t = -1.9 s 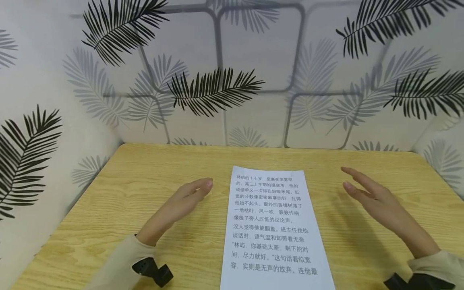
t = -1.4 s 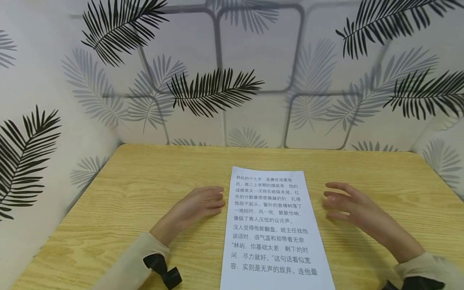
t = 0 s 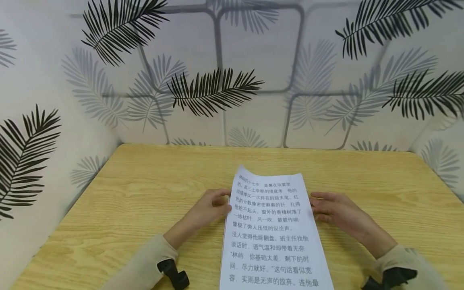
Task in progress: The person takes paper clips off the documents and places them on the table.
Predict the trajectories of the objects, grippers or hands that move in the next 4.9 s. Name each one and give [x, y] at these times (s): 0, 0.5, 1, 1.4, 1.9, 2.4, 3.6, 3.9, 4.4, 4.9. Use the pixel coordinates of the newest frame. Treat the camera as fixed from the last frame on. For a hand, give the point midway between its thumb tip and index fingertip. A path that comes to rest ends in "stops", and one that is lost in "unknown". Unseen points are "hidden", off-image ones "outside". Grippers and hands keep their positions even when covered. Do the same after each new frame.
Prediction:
stack of printed white paper: [273, 230] [271, 232] [270, 218] [272, 216] [268, 216] [266, 216] [263, 218] stops
small metal paper clip: hidden hidden [298, 156] [302, 149] [302, 147] [300, 145] [301, 148] [300, 146] [306, 147] [305, 149]
left hand: [235, 196] [231, 194] [230, 186] [230, 189] [227, 186] stops
right hand: [306, 193] [302, 197] [305, 186] [311, 183] [310, 183] [309, 181] [311, 145] [306, 144] [303, 143] [301, 146]

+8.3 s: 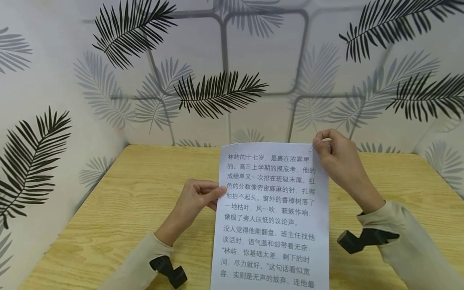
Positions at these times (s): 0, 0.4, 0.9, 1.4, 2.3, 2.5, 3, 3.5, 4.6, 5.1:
small metal paper clip: [311, 147] [312, 147] [314, 145] [319, 144] [335, 144] [339, 145] [343, 153] [344, 163] [338, 190] [339, 194]
right hand: [309, 142] [310, 141] [311, 139] [317, 138] [333, 138] [336, 139] [339, 148] [339, 158] [334, 181] [335, 185]

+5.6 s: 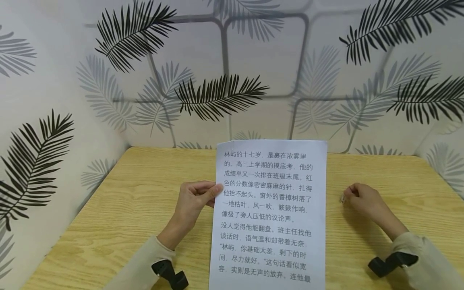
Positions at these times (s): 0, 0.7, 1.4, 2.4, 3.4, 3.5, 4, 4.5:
right hand: [339, 190] [341, 185] [342, 168] [328, 150] [315, 134] [313, 134] [295, 136] [268, 140]

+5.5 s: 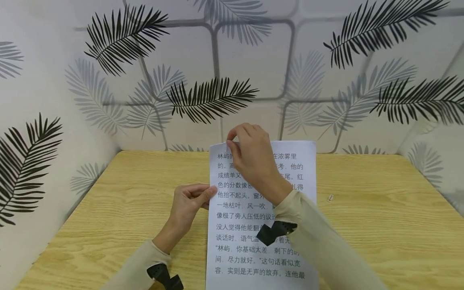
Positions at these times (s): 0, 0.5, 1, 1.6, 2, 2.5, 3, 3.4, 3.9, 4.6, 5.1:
small metal paper clip: [225, 145] hidden hidden [225, 145] [226, 145] [227, 145] [227, 144] [227, 144] [232, 142] [245, 141] [255, 140]

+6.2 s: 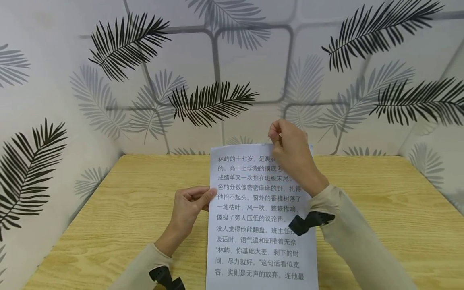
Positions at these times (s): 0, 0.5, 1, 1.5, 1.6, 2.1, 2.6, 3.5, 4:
small metal paper clip: [271, 141] [288, 140] [306, 140] [310, 141] [312, 141] [320, 147] [334, 160] [344, 185] [344, 192]
right hand: [271, 137] [288, 135] [303, 137] [309, 139] [310, 140] [317, 146] [329, 158] [336, 178] [336, 185]

